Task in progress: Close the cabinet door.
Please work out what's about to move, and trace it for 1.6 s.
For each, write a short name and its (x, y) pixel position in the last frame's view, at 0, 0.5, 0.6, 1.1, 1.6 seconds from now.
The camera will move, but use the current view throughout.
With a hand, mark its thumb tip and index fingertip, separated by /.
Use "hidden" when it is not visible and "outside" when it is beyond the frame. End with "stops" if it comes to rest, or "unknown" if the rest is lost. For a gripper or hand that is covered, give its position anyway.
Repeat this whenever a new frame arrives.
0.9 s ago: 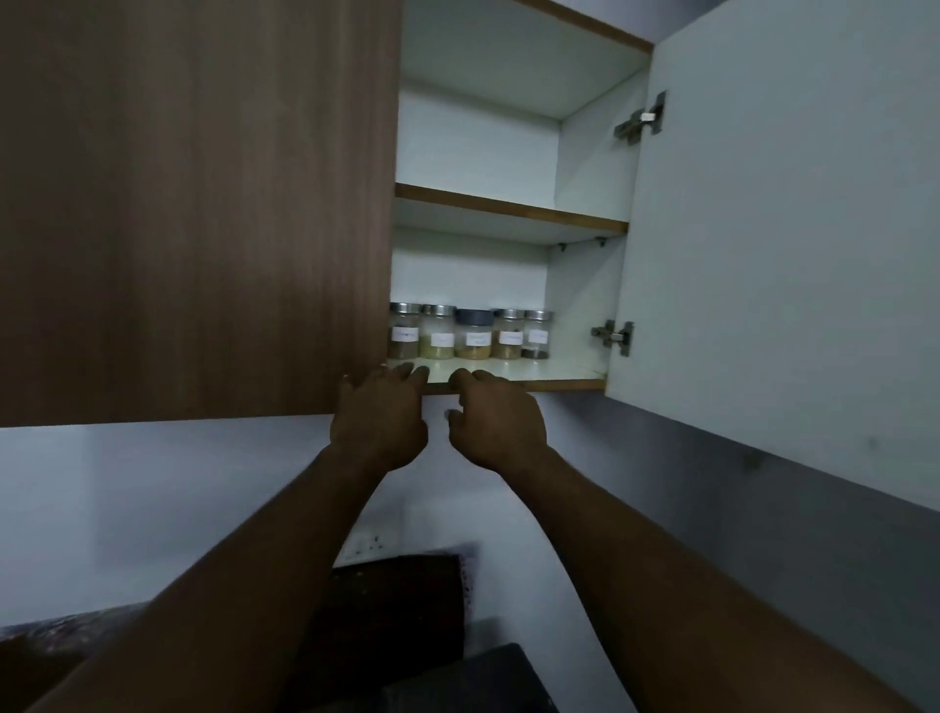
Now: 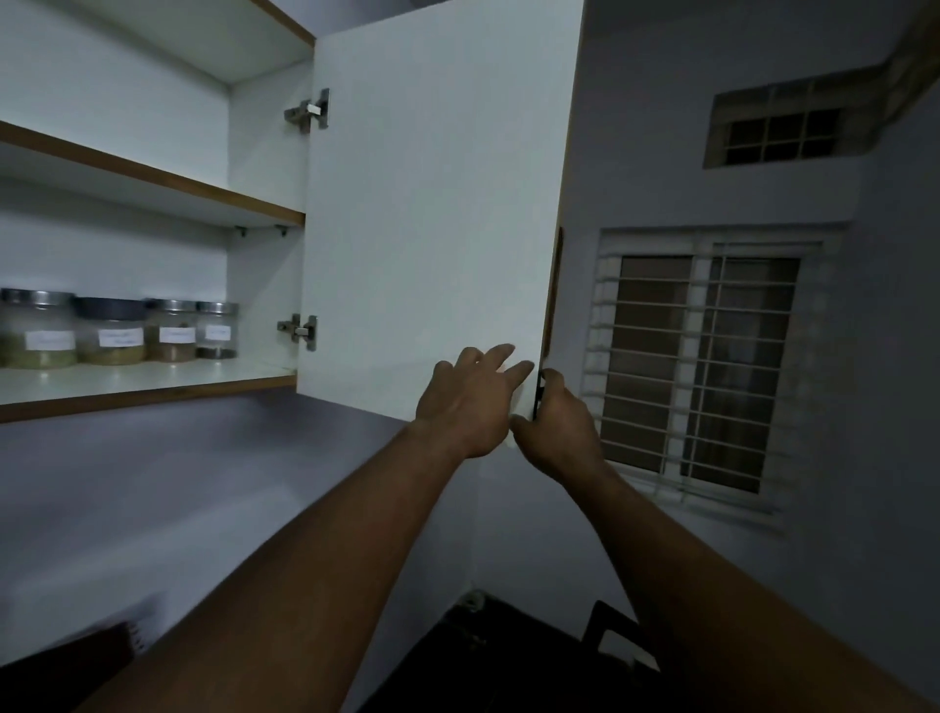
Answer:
wooden cabinet door with white inner face: (429, 221) (406, 207) (388, 206) (195, 170) (93, 153)
left hand: (501, 408)/(524, 354) (476, 322)/(440, 254) (436, 310)/(397, 237) (69, 295)/(35, 285) outside
right hand: (510, 416)/(538, 379) (457, 379)/(473, 390) (406, 378)/(429, 392) (6, 384)/(73, 369) outside

